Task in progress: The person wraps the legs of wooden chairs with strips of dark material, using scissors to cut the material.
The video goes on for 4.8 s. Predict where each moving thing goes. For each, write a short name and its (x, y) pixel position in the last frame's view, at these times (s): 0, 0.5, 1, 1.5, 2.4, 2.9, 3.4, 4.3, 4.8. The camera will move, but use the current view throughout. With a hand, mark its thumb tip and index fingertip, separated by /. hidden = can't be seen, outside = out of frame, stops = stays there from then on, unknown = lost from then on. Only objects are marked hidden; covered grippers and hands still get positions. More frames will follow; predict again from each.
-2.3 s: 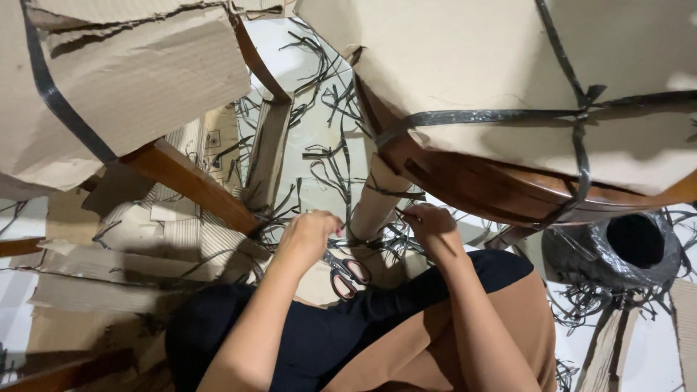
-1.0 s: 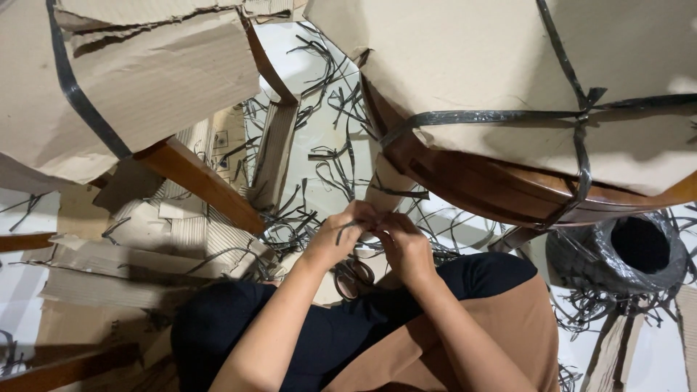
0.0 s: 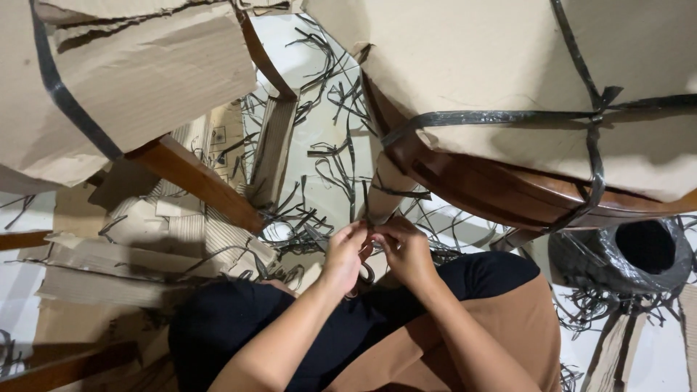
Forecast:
black plastic tie strip: (366, 218) (364, 220) (373, 223) (383, 219) (376, 219) (370, 211) (367, 210) (370, 216) (372, 221)
left hand: (368, 223)/(371, 222) (349, 210)/(356, 211) (353, 206)/(359, 210) (356, 203)/(364, 211) (380, 224)/(381, 226) (369, 209)/(368, 212) (370, 233)/(359, 191) (366, 225)/(351, 204) (367, 229)/(357, 205)
right hand: (371, 233)/(372, 229) (372, 241)/(376, 244) (390, 247)/(392, 247) (407, 231)/(404, 228) (386, 225)/(382, 223) (389, 220)/(375, 218) (396, 225)/(377, 219) (377, 229)/(371, 220) (384, 227)/(380, 225)

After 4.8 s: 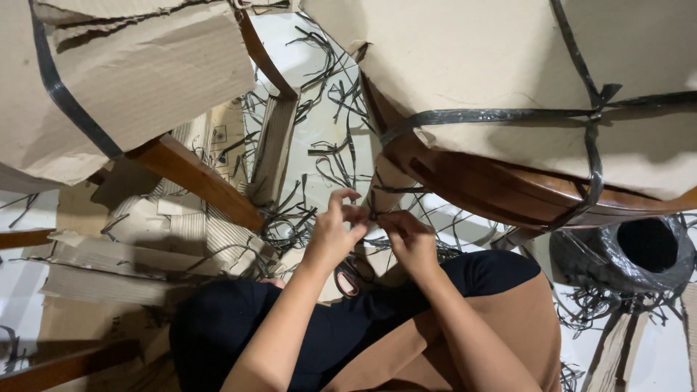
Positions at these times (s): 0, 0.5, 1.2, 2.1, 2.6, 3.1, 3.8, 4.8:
black plastic tie strip: hidden hidden hidden hidden hidden (289, 253) (304, 240) (367, 243)
left hand: (367, 224)/(358, 199) (371, 226)/(356, 215) (366, 220)/(349, 214) (286, 246)/(296, 238) (351, 321)/(341, 318) (353, 288)/(357, 283) (370, 283)/(373, 278) (368, 258)/(367, 246)
right hand: (384, 221)/(380, 219) (386, 222)/(380, 219) (382, 222)/(377, 221) (357, 270)/(359, 271) (326, 264)/(322, 259) (292, 261)/(285, 254) (309, 233)/(314, 236) (360, 244)/(360, 235)

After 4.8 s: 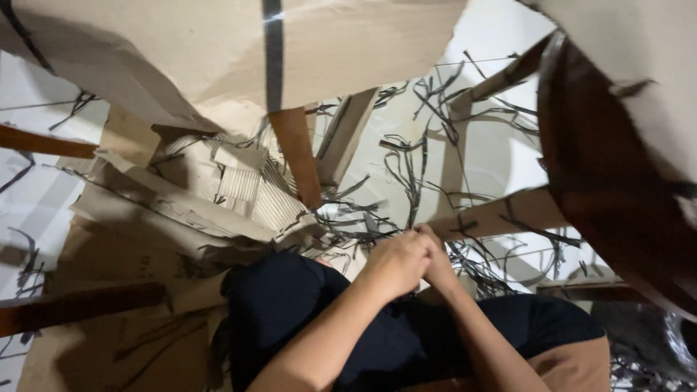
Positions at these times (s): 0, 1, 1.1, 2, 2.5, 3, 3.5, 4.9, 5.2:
black plastic tie strip: (419, 242) (444, 264) (444, 265) (447, 248) (452, 207) (435, 225) (415, 240) (414, 240) (406, 236)
left hand: (426, 259)/(427, 247) (424, 276)/(417, 293) (419, 270)/(418, 287) (388, 247)/(389, 244) (416, 215)/(425, 190) (400, 209)/(404, 224) (408, 241)/(404, 242) (398, 245)/(407, 249) (404, 239)/(407, 236)
right hand: (406, 239)/(407, 230) (480, 243)/(480, 251) (474, 251)/(480, 261) (499, 256)/(498, 251) (463, 211)/(463, 216) (444, 225)/(442, 227) (425, 248)/(426, 248) (420, 242)/(415, 232) (415, 240)/(410, 233)

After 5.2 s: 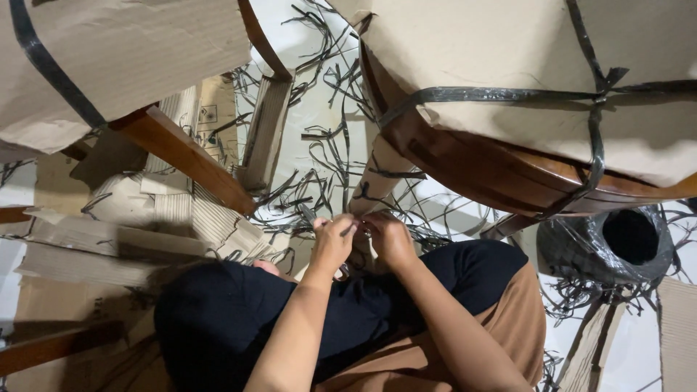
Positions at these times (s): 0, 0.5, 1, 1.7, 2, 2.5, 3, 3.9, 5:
left hand: (356, 227)/(359, 223) (353, 222)/(343, 200) (350, 217)/(350, 221) (331, 202)/(340, 203) (360, 217)/(358, 220) (364, 219)/(359, 214) (367, 224)/(362, 218) (360, 225)/(356, 218) (360, 224)/(355, 217)
right hand: (366, 225)/(360, 220) (367, 233)/(360, 229) (368, 228)/(361, 226) (373, 234)/(363, 231) (371, 227)/(365, 226) (368, 230)/(367, 230) (376, 223)/(375, 217) (358, 219)/(363, 217) (362, 221)/(363, 216)

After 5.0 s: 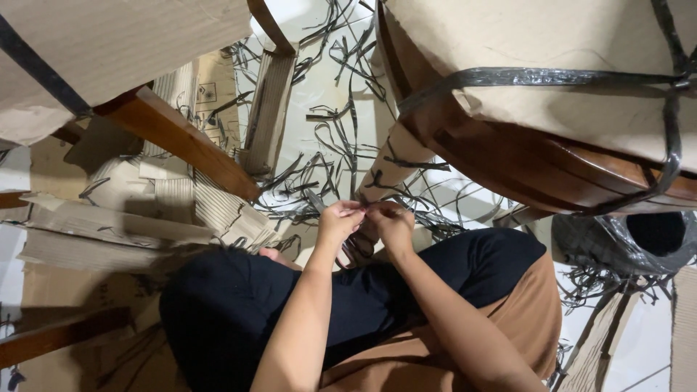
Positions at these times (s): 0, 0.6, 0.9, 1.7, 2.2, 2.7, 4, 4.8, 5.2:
scissors with black and red handles: (344, 242) (344, 242) (344, 242) (344, 242) (344, 242) (344, 242) (327, 229) (327, 264) (327, 264)
left hand: (364, 213)/(359, 205) (363, 209)/(360, 202) (364, 210)/(362, 203) (365, 208)/(360, 203) (365, 209)/(363, 203) (362, 207)/(361, 202) (309, 234)/(318, 232) (288, 225)/(297, 217) (283, 215)/(292, 200)
right hand: (366, 210)/(367, 205) (364, 216)/(366, 208) (366, 214)/(368, 206) (364, 215)/(364, 206) (366, 213)/(364, 215) (380, 208)/(374, 215) (343, 251)/(352, 236) (303, 224)/(307, 205) (299, 222)/(300, 197)

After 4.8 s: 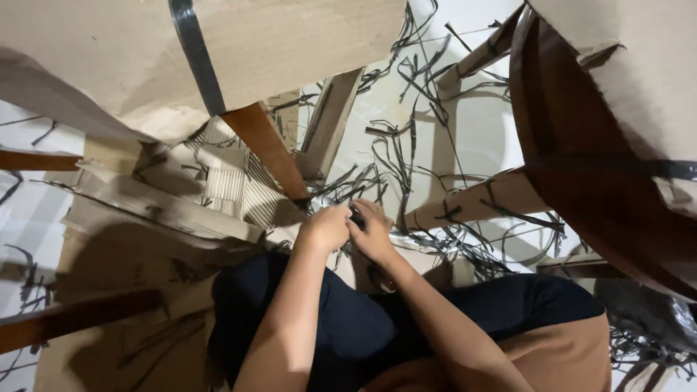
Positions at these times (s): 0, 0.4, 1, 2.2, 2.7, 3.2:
black plastic tie strip: (354, 216) (355, 208) (375, 227) (387, 230) (400, 228) (397, 229)
left hand: (343, 221)/(349, 215) (341, 211)/(348, 197) (374, 223)/(382, 210) (382, 187)/(377, 165) (404, 208)/(399, 185) (393, 201)/(360, 153)
right hand: (348, 222)/(352, 204) (344, 219)/(348, 195) (377, 241)/(378, 232) (400, 270)/(399, 261) (391, 252)/(394, 241) (406, 242)/(402, 239)

